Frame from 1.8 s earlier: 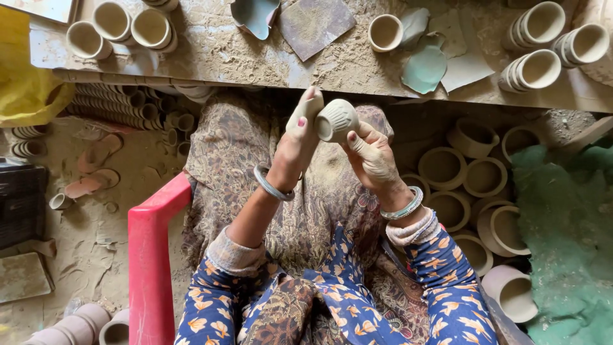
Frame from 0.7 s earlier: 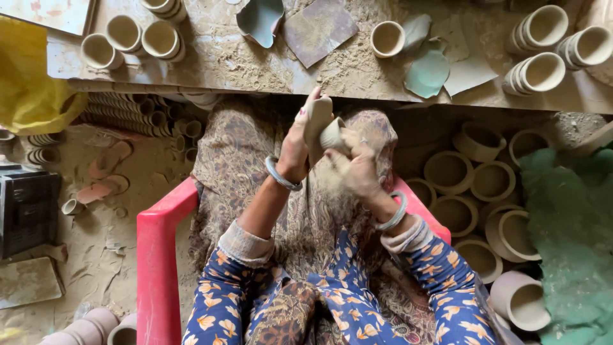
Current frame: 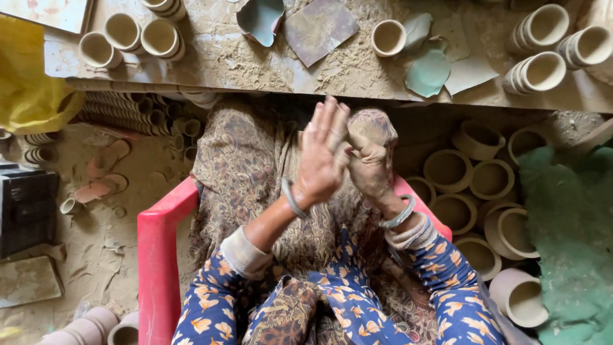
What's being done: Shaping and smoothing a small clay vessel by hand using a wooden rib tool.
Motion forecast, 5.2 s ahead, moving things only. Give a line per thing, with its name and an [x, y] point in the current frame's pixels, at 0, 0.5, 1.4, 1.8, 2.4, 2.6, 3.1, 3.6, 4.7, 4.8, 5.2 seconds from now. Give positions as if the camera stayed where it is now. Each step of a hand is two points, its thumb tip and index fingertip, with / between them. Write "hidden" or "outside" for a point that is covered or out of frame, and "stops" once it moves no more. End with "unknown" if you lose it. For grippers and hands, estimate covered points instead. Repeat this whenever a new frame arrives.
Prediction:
small ribbed clay cup: [332, 138] [330, 139] [327, 142] [326, 144] [329, 142] [330, 142] [328, 138] hidden [181, 58] [157, 48] [161, 48]
worn tan sanding pad: [317, 121] [315, 120] [298, 153] [308, 146] [315, 119] [318, 110] [307, 131] hidden [153, 142] [151, 141] [148, 141]
left hand: [345, 138]/[335, 102] [302, 116]/[315, 93] [333, 152]/[332, 123] [305, 127]/[327, 120] [351, 151]/[350, 116] [332, 117]/[331, 89] [295, 113]/[311, 94] [321, 115]/[324, 86] [119, 133]/[135, 116] stops
right hand: [341, 149]/[338, 129] [335, 161]/[332, 149] [340, 151]/[332, 137] [328, 164]/[324, 145] [341, 145]/[336, 126] [331, 160]/[326, 149] [337, 160]/[332, 150] [333, 157]/[331, 136] [195, 76]/[179, 63] [168, 68]/[157, 59] [178, 59]/[165, 57]

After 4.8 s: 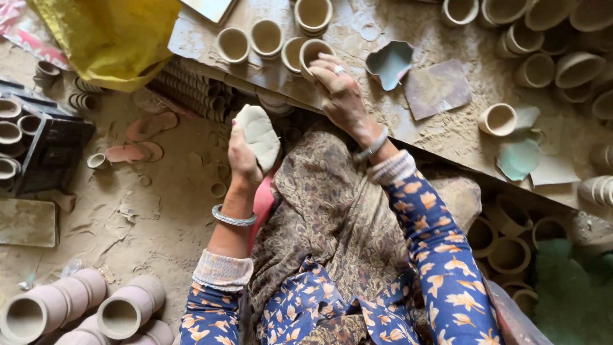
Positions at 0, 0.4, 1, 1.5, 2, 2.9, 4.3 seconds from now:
small ribbed clay cup: [316, 58] [302, 52] [307, 45] stops
small ribbed clay cup: [460, 11] [460, 11] [471, 4] [474, 36] [458, 102] [460, 164] [476, 203]
worn tan sanding pad: [259, 137] [256, 136] [261, 132] [257, 130] [253, 131] [309, 148] [475, 164]
left hand: [233, 120]/[250, 105] [231, 120]/[250, 106] [235, 116]/[257, 105] [231, 114]/[252, 103] [228, 113]/[251, 105] [290, 122]/[315, 120] [470, 173]/[474, 142]
right hand: [314, 78]/[309, 68] [311, 67]/[299, 61] [440, 39]/[456, 26] [481, 50]/[474, 49] [470, 116]/[464, 123] [472, 166]/[459, 158] [447, 206]/[450, 196]

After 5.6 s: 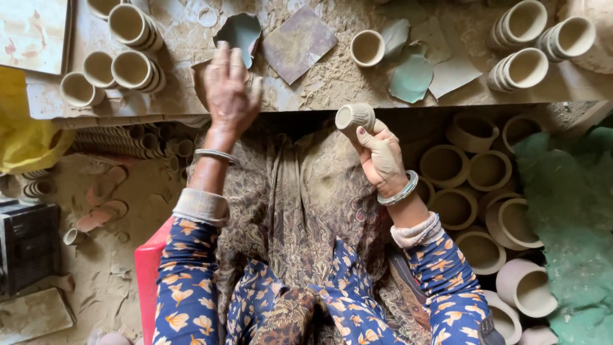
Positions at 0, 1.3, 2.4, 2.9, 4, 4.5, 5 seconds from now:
small ribbed clay cup: [355, 121] hidden [351, 131] [330, 144] [335, 141] [316, 158] [334, 148]
worn tan sanding pad: [203, 82] [226, 86] stops
purple-grey square sandpaper sheet: [299, 44] [345, 128] [345, 134] [296, 136] [313, 134] [294, 115] [306, 160]
left hand: [258, 78]/[232, 47] [322, 159]/[338, 137] [337, 158]/[338, 117] [291, 134]/[304, 116] [328, 142]/[307, 113] [281, 118]/[295, 106] [330, 182]/[323, 149]
right hand: [361, 126]/[357, 113] [351, 139]/[350, 130] [347, 152]/[345, 136] [341, 158]/[335, 146] [335, 162]/[332, 151] [323, 173]/[315, 165] [334, 165]/[327, 152]

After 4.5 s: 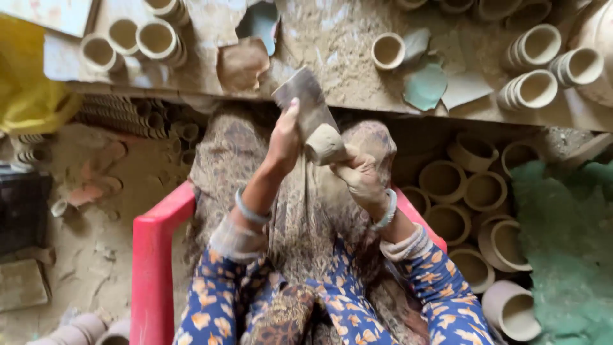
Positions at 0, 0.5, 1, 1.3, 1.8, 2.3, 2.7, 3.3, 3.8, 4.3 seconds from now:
small ribbed clay cup: [325, 145] [343, 137] [341, 137] [337, 139] [330, 142] [340, 135] [350, 130] [351, 129] [340, 132] [337, 137]
purple-grey square sandpaper sheet: [306, 103] [315, 145] [331, 120] [329, 127] [324, 124] [316, 124] [337, 129] [336, 130] [331, 123] [322, 104]
left hand: [294, 103]/[308, 94] [337, 169]/[334, 135] [318, 142]/[326, 105] [328, 147]/[337, 114] [314, 140]/[322, 116] [311, 136]/[320, 117] [340, 156]/[330, 121] [337, 158]/[332, 127] [328, 153]/[330, 123] [313, 116]/[325, 102]
right hand: [330, 160]/[324, 152] [342, 153]/[337, 140] [340, 155]/[336, 139] [338, 155]/[334, 138] [341, 161]/[336, 145] [348, 150]/[346, 134] [343, 151]/[343, 143] [343, 146]/[342, 137] [339, 151]/[337, 143] [346, 149]/[341, 140]

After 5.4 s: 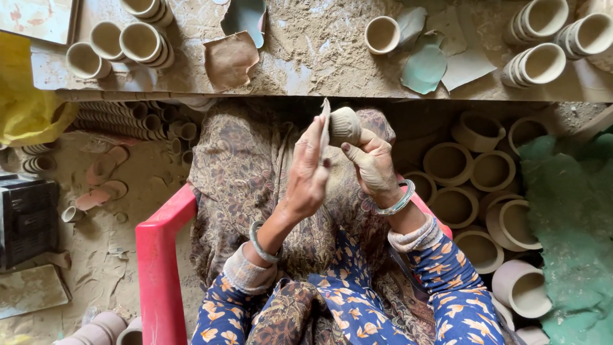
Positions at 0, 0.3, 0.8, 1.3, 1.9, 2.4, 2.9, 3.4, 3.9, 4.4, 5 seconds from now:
small ribbed clay cup: [344, 127] [335, 137] [335, 132] [334, 128] [344, 121] [345, 121] [344, 122] [348, 122] [346, 120] [324, 132] [341, 124]
worn tan sanding pad: [230, 61] [230, 61] [230, 61] [230, 61] [231, 53] [281, 90] [315, 112] [339, 123] [326, 113] [302, 102] [324, 125]
purple-grey square sandpaper sheet: [324, 127] [321, 120] [335, 106] [293, 54] [302, 30] stops
left hand: [325, 157]/[316, 118] [329, 121]/[312, 85] [329, 131]/[335, 100] [258, 32]/[280, 22] [259, 76]/[223, 53] [270, 118]/[275, 78] [314, 133]/[308, 96] [341, 131]/[334, 93] [333, 117]/[329, 83] [298, 97]/[303, 79] [336, 140]/[325, 105]
right hand: [344, 146]/[341, 130] [332, 156]/[327, 140] [340, 157]/[335, 154] [343, 139]/[337, 121] [352, 132]/[347, 117] [348, 137]/[348, 116] [350, 133]/[344, 119] [338, 141]/[333, 128] [341, 138]/[338, 127] [333, 148]/[328, 133] [337, 151]/[330, 136]

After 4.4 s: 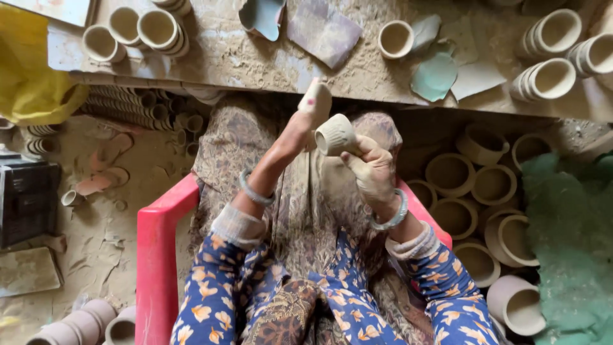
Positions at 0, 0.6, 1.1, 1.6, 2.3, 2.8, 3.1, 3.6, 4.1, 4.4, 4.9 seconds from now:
small ribbed clay cup: [335, 135] [352, 129] [332, 138] [330, 141] [347, 129] [327, 140] [338, 135] [338, 137] [338, 139] [337, 142] [344, 131]
worn tan sanding pad: [318, 103] [340, 127] [319, 103] [318, 119] [330, 136] [317, 114] [317, 113] [339, 124] [308, 130] [316, 112] [309, 130]
left hand: [312, 100]/[318, 83] [347, 144]/[338, 109] [325, 107]/[322, 87] [306, 115]/[335, 118] [344, 147]/[327, 111] [310, 113]/[339, 128] [311, 121]/[327, 111] [341, 137]/[339, 104] [293, 119]/[310, 101] [329, 123]/[323, 90] [296, 122]/[308, 107]
right hand: [343, 151]/[340, 136] [347, 155]/[341, 139] [344, 159]/[333, 142] [332, 163]/[327, 145] [347, 146]/[341, 136] [328, 161]/[325, 147] [338, 155]/[336, 142] [344, 151]/[342, 135] [356, 140]/[340, 129] [345, 147]/[337, 131] [369, 131]/[353, 121]

